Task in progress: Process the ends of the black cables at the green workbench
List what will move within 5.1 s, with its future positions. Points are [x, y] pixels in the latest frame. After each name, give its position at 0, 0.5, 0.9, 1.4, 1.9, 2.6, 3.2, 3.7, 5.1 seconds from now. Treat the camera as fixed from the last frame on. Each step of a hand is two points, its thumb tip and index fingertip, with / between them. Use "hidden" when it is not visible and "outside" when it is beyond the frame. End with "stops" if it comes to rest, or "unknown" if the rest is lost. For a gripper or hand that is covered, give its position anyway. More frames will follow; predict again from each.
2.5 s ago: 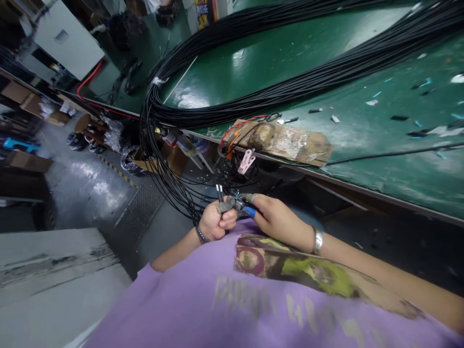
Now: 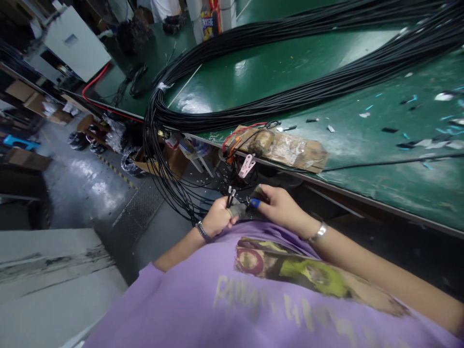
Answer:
left hand: [250, 206]/[239, 211] [245, 211]/[237, 214] [244, 211]/[241, 215] [240, 211]/[238, 213] [246, 218]/[236, 219] [240, 214]/[236, 217] [239, 212]/[237, 215] [248, 211]/[239, 215] [234, 211]/[232, 214]
right hand: [249, 206]/[257, 205] [248, 206]/[256, 209] [249, 202]/[254, 208] [244, 202]/[249, 209] [243, 210]/[251, 213] [244, 207]/[248, 211] [243, 205]/[253, 212] [246, 211]/[254, 212] [249, 211]/[244, 214]

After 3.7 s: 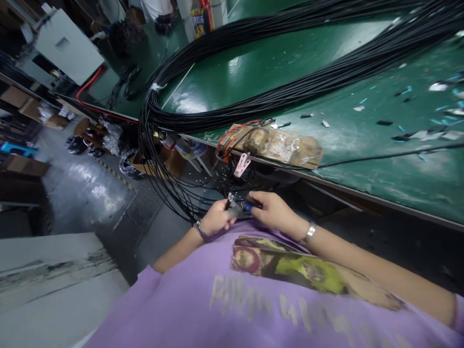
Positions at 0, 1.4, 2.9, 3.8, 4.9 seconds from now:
bunch of black cables: [228, 202] [221, 203] [220, 207] [221, 208] [225, 209]
left hand: [246, 210]/[236, 215] [231, 211]/[229, 214] [239, 213]/[231, 217] [234, 214]/[230, 217] [238, 218]/[239, 220]
right hand: [243, 210]/[251, 211] [246, 211]/[241, 213] [240, 220]/[238, 222] [242, 215]/[244, 225] [238, 208]/[244, 210]

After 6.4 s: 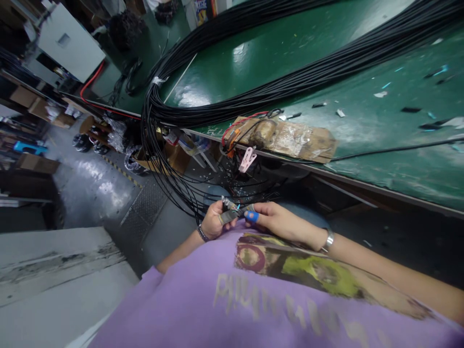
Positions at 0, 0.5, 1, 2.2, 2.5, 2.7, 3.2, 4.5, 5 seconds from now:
bunch of black cables: [225, 204] [226, 205] [228, 204] [238, 201] [228, 195] [236, 204] [209, 206] [228, 206] [228, 204]
small black snips: hidden [248, 199] hidden hidden hidden hidden [288, 196] hidden hidden
left hand: [237, 212]/[234, 215] [235, 213]/[234, 216] [250, 208]/[237, 214] [250, 202]/[246, 205] [248, 205]/[236, 207] [255, 224]/[242, 216] [227, 209]/[223, 214] [245, 212]/[235, 217] [246, 211]/[240, 215]
right hand: [240, 215]/[246, 224] [239, 206]/[247, 211] [257, 209]/[253, 209] [256, 205]/[258, 204] [258, 204]/[256, 205] [253, 220]/[255, 218] [264, 196]/[278, 206] [246, 213]/[252, 215] [244, 211]/[257, 210]

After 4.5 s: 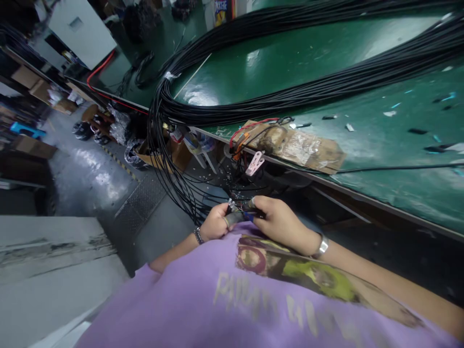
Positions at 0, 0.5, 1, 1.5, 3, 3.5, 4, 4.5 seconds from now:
bunch of black cables: [230, 207] [231, 204] [226, 205] [221, 203] [229, 209] [237, 216] [236, 213] [234, 211]
small black snips: hidden hidden hidden [275, 198] hidden [265, 202] [267, 207] [268, 207]
left hand: [247, 215]/[236, 218] [248, 213]/[241, 217] [243, 213]/[236, 218] [236, 210]/[231, 213] [255, 220]/[238, 218] [257, 235]/[244, 228] [258, 230]/[243, 228] [258, 230]/[243, 226]
right hand: [248, 215]/[253, 218] [247, 213]/[259, 213] [241, 217]/[249, 216] [257, 201]/[265, 208] [250, 212]/[253, 212] [248, 204]/[255, 216] [253, 211]/[254, 221] [253, 214]/[253, 220]

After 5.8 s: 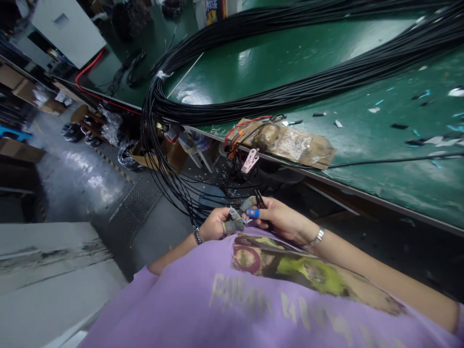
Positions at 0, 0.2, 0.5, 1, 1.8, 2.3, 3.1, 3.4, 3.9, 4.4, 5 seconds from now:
bunch of black cables: [232, 214] [233, 214] [233, 213] [233, 212] [229, 208] [227, 206] [230, 207] [231, 207] [231, 208] [227, 206] [227, 206]
small black snips: [260, 201] [262, 201] [261, 203] [265, 209] [261, 211] [263, 207] hidden hidden [260, 206] stops
left hand: [249, 229]/[239, 224] [249, 231]/[238, 225] [250, 232]/[238, 225] [251, 230]/[238, 224] [246, 219]/[243, 220] [245, 215]/[237, 217] [251, 219]/[236, 218] [254, 220]/[236, 219] [254, 221]/[235, 220] [247, 212]/[233, 215] [249, 217]/[235, 216]
right hand: [245, 215]/[248, 213] [246, 215]/[248, 213] [247, 219]/[251, 215] [251, 219]/[253, 216] [257, 218]/[248, 212] [253, 212]/[248, 198] [245, 204]/[244, 203] [244, 205]/[245, 202] [256, 211]/[243, 208] [260, 211]/[248, 207] [261, 216]/[244, 212]

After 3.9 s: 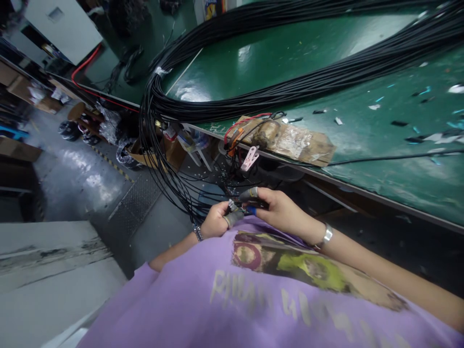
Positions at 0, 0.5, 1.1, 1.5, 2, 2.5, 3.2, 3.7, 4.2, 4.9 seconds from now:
small black snips: [260, 204] [265, 203] [263, 202] [261, 201] [258, 200] [256, 227] [253, 213] [251, 204] [255, 204] [260, 198]
left hand: [253, 219]/[235, 218] [246, 209]/[232, 213] [248, 215]/[234, 214] [249, 215]/[234, 214] [253, 215]/[234, 216] [245, 207]/[232, 210] [249, 213]/[234, 216] [243, 208]/[231, 209] [244, 208]/[231, 209] [248, 216]/[238, 220]
right hand: [255, 209]/[243, 205] [260, 209]/[248, 205] [260, 213]/[244, 210] [258, 213]/[244, 211] [248, 205]/[243, 199] [260, 217]/[246, 219] [243, 204]/[247, 207] [236, 212]/[242, 209] [242, 207]/[246, 204] [246, 210]/[254, 213]

